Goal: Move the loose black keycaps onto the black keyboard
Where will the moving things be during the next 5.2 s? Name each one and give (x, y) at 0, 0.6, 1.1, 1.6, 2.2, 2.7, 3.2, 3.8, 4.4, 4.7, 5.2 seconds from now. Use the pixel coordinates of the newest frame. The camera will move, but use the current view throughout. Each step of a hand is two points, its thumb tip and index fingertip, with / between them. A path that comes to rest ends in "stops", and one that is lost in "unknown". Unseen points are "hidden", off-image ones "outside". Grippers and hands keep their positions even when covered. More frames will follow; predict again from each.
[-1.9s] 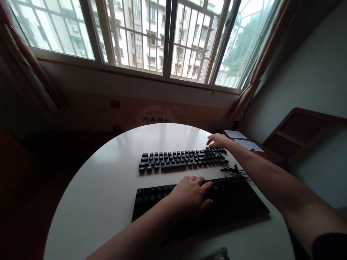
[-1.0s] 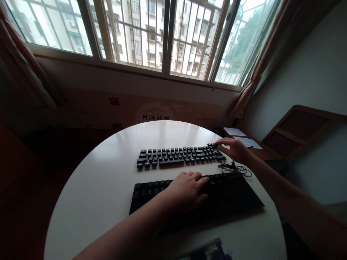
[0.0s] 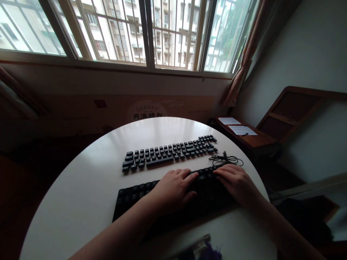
right hand: (219, 176)/(213, 173) (219, 176)/(212, 173) (218, 176)/(211, 172) (220, 176)/(213, 170) (223, 177)/(214, 175) (228, 175)/(219, 172) (224, 178)/(213, 173) (216, 150)/(210, 148) (197, 137)/(197, 135) (196, 137)/(196, 136) (194, 134)/(194, 133)

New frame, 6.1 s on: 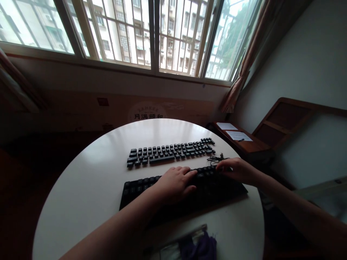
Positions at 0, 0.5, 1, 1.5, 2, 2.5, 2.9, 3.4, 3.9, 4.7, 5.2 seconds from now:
black keycap: hidden hidden hidden hidden hidden hidden (202, 140) (202, 140) (200, 140) (220, 168) (219, 168)
right hand: (221, 173)/(217, 171) (218, 173)/(217, 174) (221, 175)/(213, 176) (222, 186)/(212, 173) (206, 188)/(202, 168) (210, 157)/(204, 145) (202, 136)/(203, 135) (200, 137)/(199, 135) (197, 137)/(197, 135) (224, 172)/(219, 171) (223, 172)/(217, 173)

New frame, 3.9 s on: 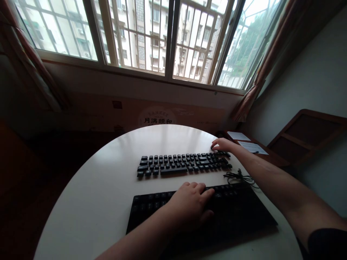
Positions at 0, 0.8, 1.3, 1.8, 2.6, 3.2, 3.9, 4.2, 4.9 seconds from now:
black keycap: (214, 150) (242, 188) (241, 188) (242, 186) (242, 187) hidden hidden hidden hidden
black keycap: hidden hidden hidden hidden hidden (218, 150) (215, 149) (214, 142) (247, 184)
right hand: (211, 147)/(210, 144) (246, 193)/(239, 191) (245, 193)/(237, 193) (246, 198)/(234, 187) (232, 152)/(229, 149) (220, 149)/(220, 146) (213, 146)/(214, 144) (212, 144)/(213, 142) (249, 186)/(244, 183)

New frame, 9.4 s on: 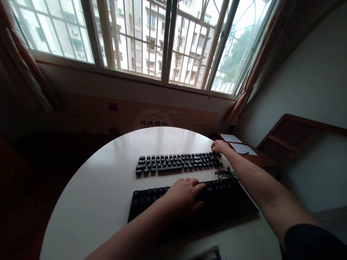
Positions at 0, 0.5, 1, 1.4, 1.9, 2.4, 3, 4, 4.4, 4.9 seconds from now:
black keycap: hidden hidden hidden (209, 151) (207, 148) (214, 178) (209, 184) (211, 183) (238, 178) (237, 178)
left hand: (204, 206)/(207, 186) (203, 207)/(206, 186) (203, 207)/(207, 186) (203, 207)/(206, 186) (203, 207)/(206, 186) (203, 188)/(204, 177) (208, 188)/(207, 182) (207, 186)/(207, 185) (203, 186)/(206, 186) (203, 183)/(207, 182)

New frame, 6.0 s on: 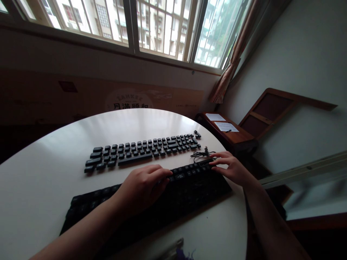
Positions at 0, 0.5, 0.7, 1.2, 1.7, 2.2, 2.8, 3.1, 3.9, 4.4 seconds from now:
black keycap: (196, 132) (196, 132) (196, 132) (196, 132) (196, 132) (195, 131) (221, 156) (226, 161) (219, 159) (217, 162)
left hand: (166, 178)/(172, 176) (166, 178)/(172, 177) (167, 179)/(171, 179) (165, 181)/(168, 184) (165, 183)/(166, 188) (164, 185)/(165, 189) (165, 183)/(168, 187) stops
right hand: (212, 167)/(209, 166) (222, 182)/(215, 164) (217, 182)/(211, 164) (216, 173)/(209, 159) (193, 125)/(194, 123) (192, 126)/(194, 124) (222, 152)/(222, 149) (227, 163)/(227, 157) (220, 162)/(219, 157) (219, 164)/(216, 161)

